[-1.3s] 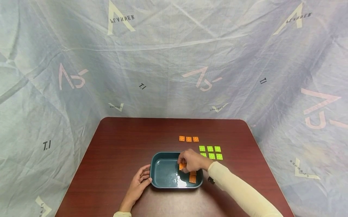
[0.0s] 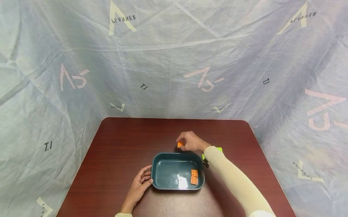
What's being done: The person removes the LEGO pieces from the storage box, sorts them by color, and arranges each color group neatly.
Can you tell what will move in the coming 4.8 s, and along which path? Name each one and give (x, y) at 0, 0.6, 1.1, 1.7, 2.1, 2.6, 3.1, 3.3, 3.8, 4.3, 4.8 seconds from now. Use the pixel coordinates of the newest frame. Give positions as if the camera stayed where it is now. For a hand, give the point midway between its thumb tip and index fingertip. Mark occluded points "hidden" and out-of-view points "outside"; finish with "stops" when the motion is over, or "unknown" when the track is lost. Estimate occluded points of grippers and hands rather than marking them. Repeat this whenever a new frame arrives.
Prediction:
orange square LEGO piece: (180, 145) (179, 141) (180, 140) (175, 137) stops
right hand: (179, 146) (179, 141) (180, 141) (174, 137) (174, 138) (173, 139) (174, 140) (174, 139) (172, 138) (179, 147) (187, 162)

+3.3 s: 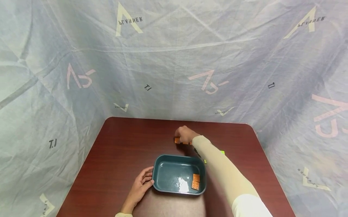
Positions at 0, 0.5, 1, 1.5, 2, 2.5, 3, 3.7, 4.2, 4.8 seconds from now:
orange square LEGO piece: (196, 178) (196, 178) (196, 178) (196, 178) (196, 178) (196, 175) (196, 175) (194, 175) (192, 176) (189, 178)
right hand: (177, 140) (175, 140) (182, 149) (189, 164) (191, 172) (192, 172) (195, 175) (193, 178) (192, 178) (188, 179)

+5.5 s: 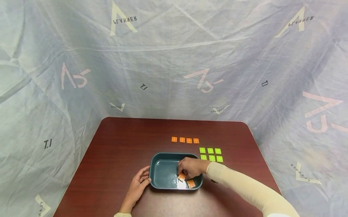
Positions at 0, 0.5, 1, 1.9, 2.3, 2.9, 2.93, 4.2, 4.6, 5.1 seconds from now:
orange square LEGO piece: (182, 177) (180, 171) (178, 155) (176, 144) stops
right hand: (182, 178) (180, 173) (179, 157) (177, 146) (178, 145) (177, 147) (177, 147) (175, 149) (177, 146) (182, 143)

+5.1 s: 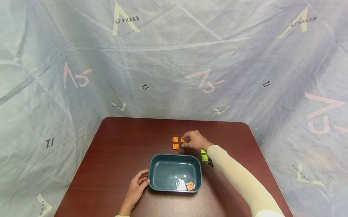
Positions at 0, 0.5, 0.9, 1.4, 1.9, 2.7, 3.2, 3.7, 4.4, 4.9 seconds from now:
orange square LEGO piece: (190, 186) (190, 186) (190, 186) (190, 186) (190, 186) (189, 187) (189, 186) (187, 181) (184, 180) (183, 175)
right hand: (183, 143) (184, 151) (184, 162) (184, 177) (186, 186) (191, 186) (189, 186) (185, 182) (184, 182) (182, 178)

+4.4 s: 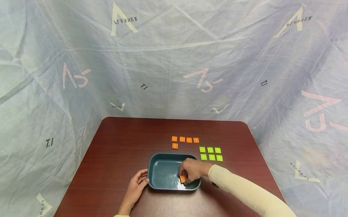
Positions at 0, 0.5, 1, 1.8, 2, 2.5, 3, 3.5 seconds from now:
orange square LEGO piece: (183, 179) (182, 174) (182, 169) (185, 147) (184, 146) stops
right hand: (183, 181) (181, 177) (181, 171) (183, 149) (183, 148) stops

